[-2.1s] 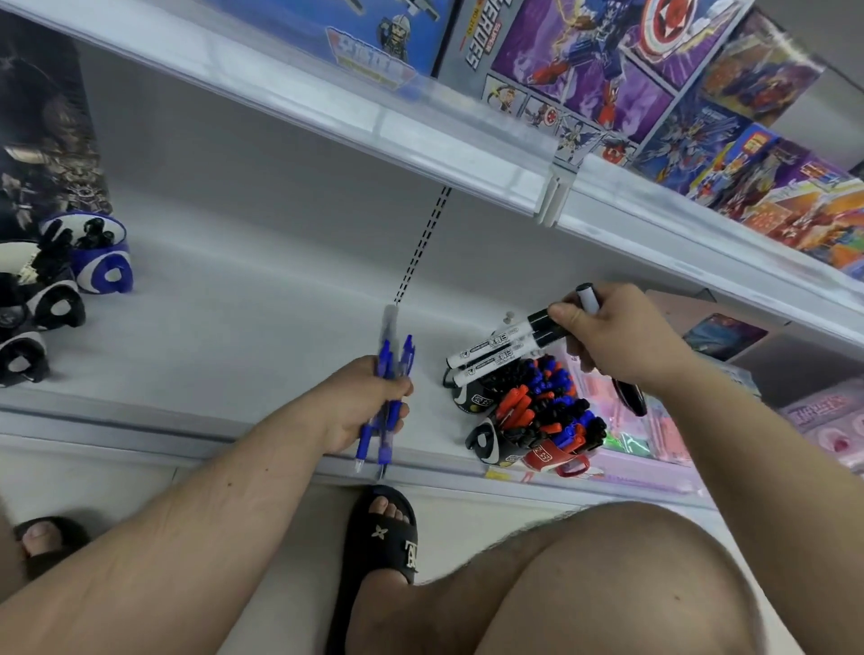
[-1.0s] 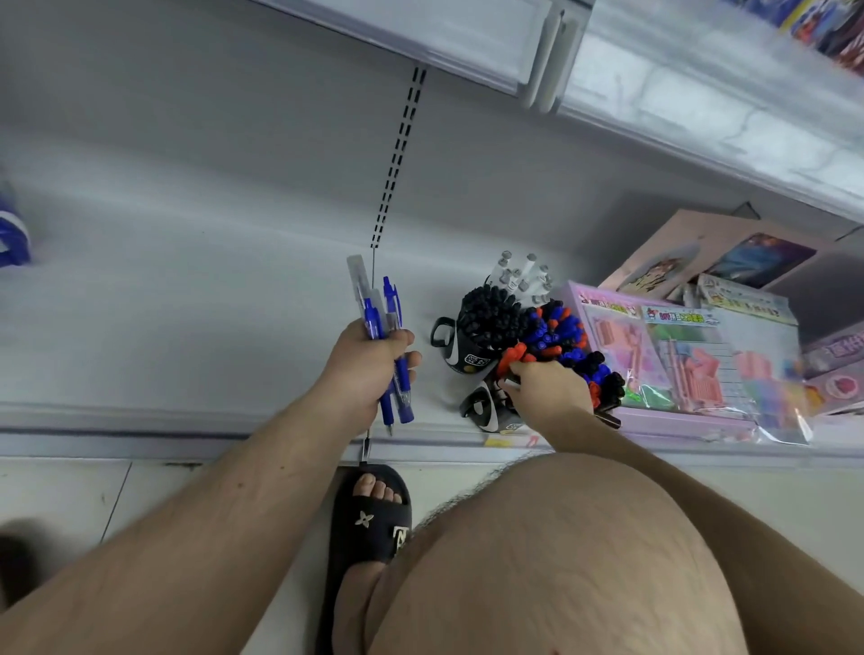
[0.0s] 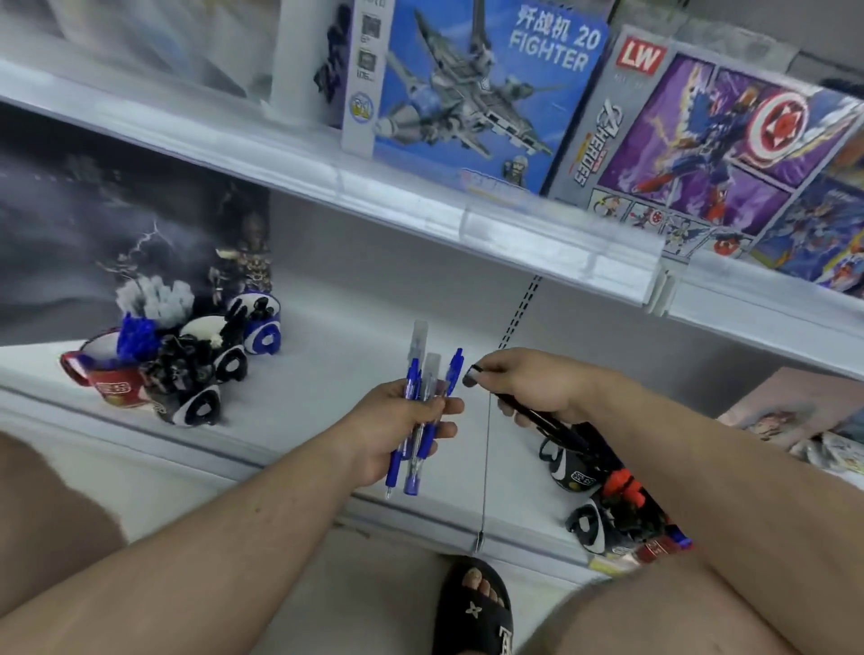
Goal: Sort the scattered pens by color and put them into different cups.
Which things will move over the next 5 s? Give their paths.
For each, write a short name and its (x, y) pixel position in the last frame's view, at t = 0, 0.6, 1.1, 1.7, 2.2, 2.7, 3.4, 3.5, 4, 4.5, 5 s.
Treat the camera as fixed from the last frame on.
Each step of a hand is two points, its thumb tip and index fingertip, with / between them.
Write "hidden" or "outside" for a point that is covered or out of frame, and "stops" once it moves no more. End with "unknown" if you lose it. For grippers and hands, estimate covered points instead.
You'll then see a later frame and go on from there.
black marker with gray end: (529, 415) (381, 404) (291, 318) (259, 274) hidden hidden hidden hidden hidden hidden hidden
blue retractable pens: (421, 416) (290, 356) (196, 324) (135, 332) (168, 341) (161, 344) (203, 342) (200, 333) (152, 336) (106, 306) (104, 352)
gel pens with frosted caps: (419, 408) (289, 348) (195, 312) (135, 329) (164, 339) (160, 343) (145, 324) (140, 322) (96, 339) outside (14, 346)
left hand: (441, 402)/(451, 391) (325, 347)/(320, 348) (231, 311)/(234, 313) (156, 321)/(170, 312) (188, 335)/(201, 326) (190, 334)/(201, 333) (194, 333)/(181, 322) (194, 307)/(187, 318) (154, 338)/(150, 336) (13, 316)/(20, 318) (41, 329)/(51, 328)
right hand: (472, 371)/(468, 387) (335, 376)/(326, 365) (322, 310)/(329, 305) (277, 263)/(278, 248) (241, 290)/(252, 299) (196, 296)/(186, 290) (191, 289)/(200, 312) (205, 277)/(207, 300) (185, 293)/(172, 286) (135, 273)/(132, 275) (120, 338)/(111, 339)

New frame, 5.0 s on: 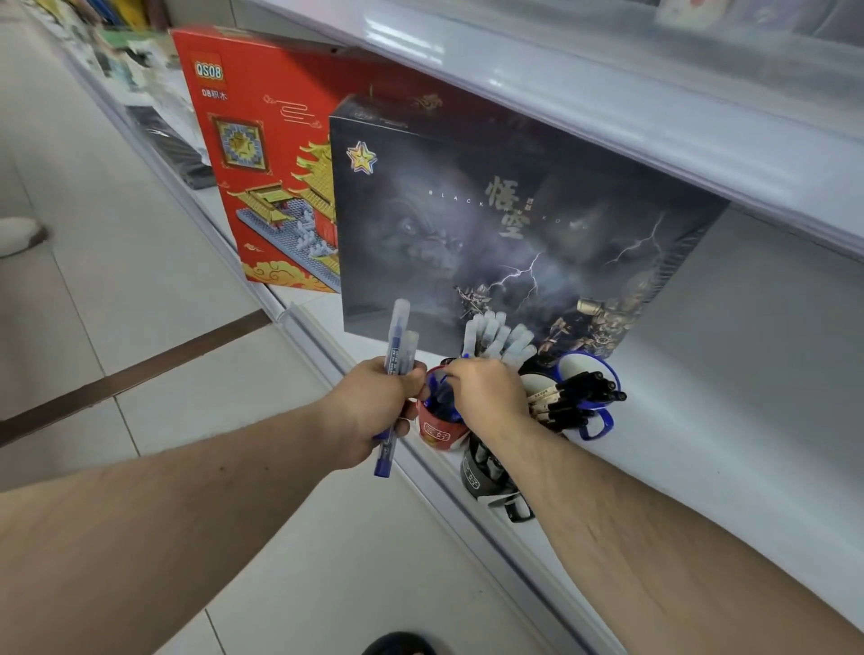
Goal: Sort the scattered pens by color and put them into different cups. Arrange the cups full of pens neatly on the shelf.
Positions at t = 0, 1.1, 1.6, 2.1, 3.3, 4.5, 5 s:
gel pens with frosted caps: (394, 389) (486, 449) (561, 318) (500, 332) hidden hidden hidden
left hand: (419, 374)/(429, 380) (506, 479)/(507, 477) (464, 428)/(439, 363) (480, 449)/(466, 369) (484, 435)/(460, 370) (492, 312)/(505, 300) (465, 294)/(472, 288)
right hand: (459, 382)/(449, 377) (535, 401)/(534, 354) (591, 313)/(585, 291) (519, 317)/(506, 304) (463, 334)/(486, 282) (523, 320)/(513, 306) (479, 345)/(490, 345)

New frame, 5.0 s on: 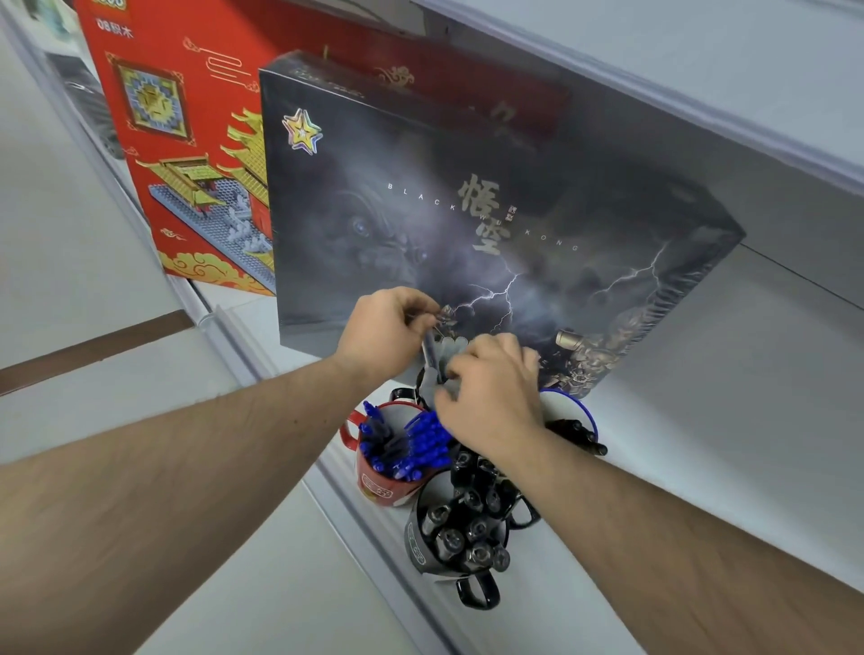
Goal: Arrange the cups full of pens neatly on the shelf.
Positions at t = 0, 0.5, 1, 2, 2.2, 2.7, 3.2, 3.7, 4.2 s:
blue mug with a few black markers: (568, 423) (568, 423) (568, 423) (568, 423) (568, 423) (561, 435) (605, 433) (610, 416) (607, 419)
black mug with black-and-gold pens: (513, 489) (513, 489) (513, 489) (513, 489) (513, 489) (513, 489) (513, 489) (513, 489) (523, 473)
black mug full of thick black pens: (456, 531) (456, 531) (456, 531) (456, 531) (456, 531) (450, 505) (448, 491) (444, 500) (444, 501)
left hand: (426, 316)/(434, 310) (427, 338)/(450, 328) (437, 383)/(464, 359) (568, 541)/(578, 465) (507, 525)/(518, 517) (571, 588)/(578, 581) (508, 585)/(526, 587) (495, 591)/(504, 590) (511, 567)/(512, 597)
right hand: (438, 380)/(452, 381) (455, 375)/(457, 373) (483, 406)/(477, 373) (676, 654)/outside (598, 579)/(595, 587) (572, 468)/(553, 476) (593, 463)/(586, 462) (591, 453)/(583, 441) (509, 508)/(496, 522)

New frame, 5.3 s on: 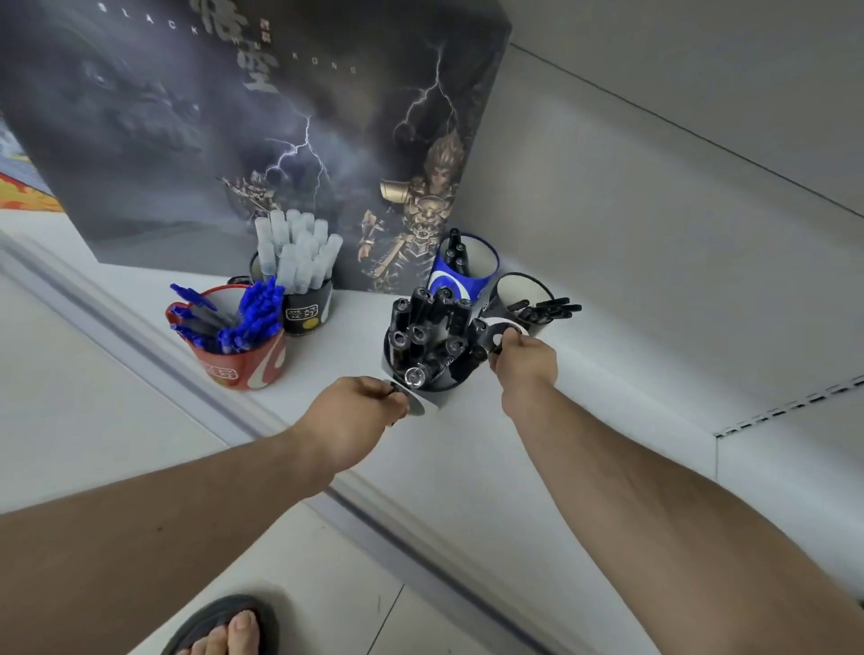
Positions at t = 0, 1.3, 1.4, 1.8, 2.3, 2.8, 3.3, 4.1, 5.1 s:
black mug full of thick black pens: (429, 351) (422, 380) (412, 375) (457, 381) (546, 406) (581, 348) (570, 335) stops
red mug of blue pens: (236, 340) (236, 340) (236, 340) (244, 358) (359, 385) (484, 382) (478, 393) (489, 397) (641, 388)
black mug of frosted-cap pens: (294, 284) (294, 284) (294, 284) (294, 284) (294, 284) (294, 284) (294, 284) (293, 285) (451, 345)
left hand: (411, 399)/(412, 417) (65, 316)/(82, 277) (121, 301)/(129, 262) (219, 328)/(221, 347) (315, 396)/(317, 416) (440, 401)/(443, 416) (446, 422)/(451, 434) (242, 281)/(242, 270) (427, 371)/(432, 396)
right hand: (509, 331)/(493, 344) (388, 424)/(373, 432) (382, 419)/(363, 426) (438, 435)/(420, 435) (534, 453)/(520, 454) (567, 378)/(568, 377) (565, 396)/(556, 394) (480, 432)/(456, 445) (640, 408)/(628, 409)

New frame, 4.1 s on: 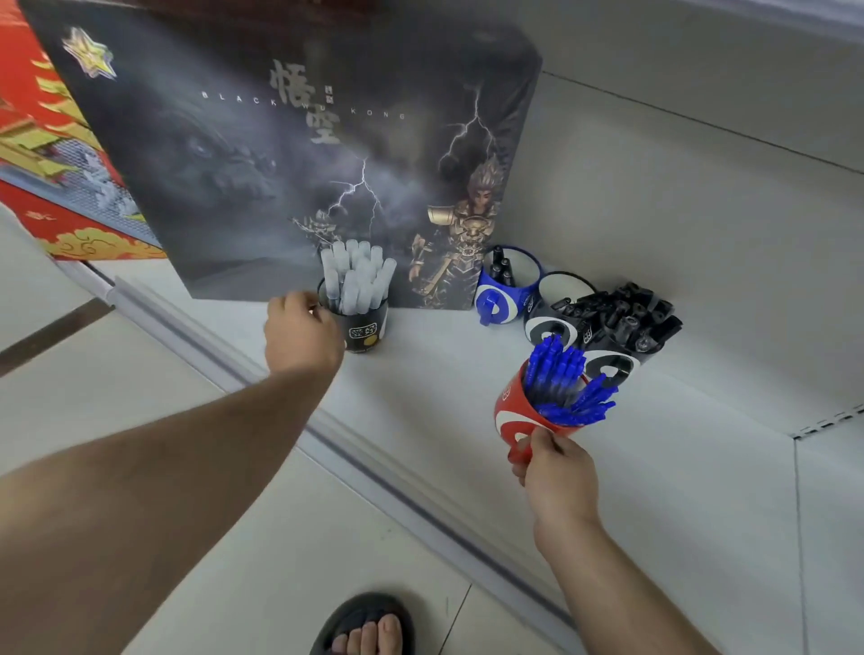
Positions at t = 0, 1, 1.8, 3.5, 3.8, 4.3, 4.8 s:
red mug of blue pens: (543, 401) (699, 387) (685, 375) stops
black mug of frosted-cap pens: (355, 307) (500, 352) (605, 419) (761, 409) stops
left hand: (313, 306)/(312, 296) (481, 378)/(487, 401) (596, 459)/(612, 484) (641, 488)/(653, 456) (795, 595)/(811, 561) outside outside
right hand: (536, 435)/(513, 448) (701, 408)/(688, 409) (604, 460)/(585, 473) (766, 440)/(753, 435) outside/(850, 529) outside outside

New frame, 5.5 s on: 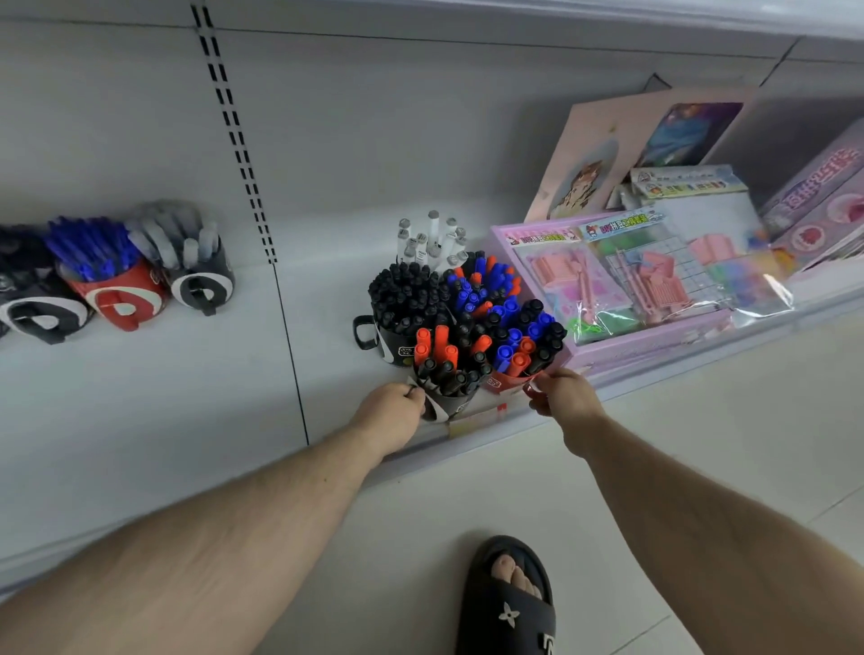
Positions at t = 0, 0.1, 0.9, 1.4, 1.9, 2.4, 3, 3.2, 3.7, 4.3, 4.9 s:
black mug of red and black markers: (444, 377) (442, 378) (185, 335) outside outside outside outside outside outside outside hidden
red mug of blue, red and black markers: (520, 354) (520, 353) (296, 332) outside outside outside outside outside outside outside hidden
left hand: (417, 386)/(424, 412) (410, 386)/(417, 413) (109, 369)/(119, 405) outside outside outside outside outside outside (304, 366)/(307, 354) (373, 329)/(373, 353)
right hand: (541, 382)/(530, 381) (541, 384)/(532, 383) (352, 366)/(338, 380) (35, 377)/outside outside outside outside outside outside (333, 350)/(316, 354) (504, 321)/(510, 306)

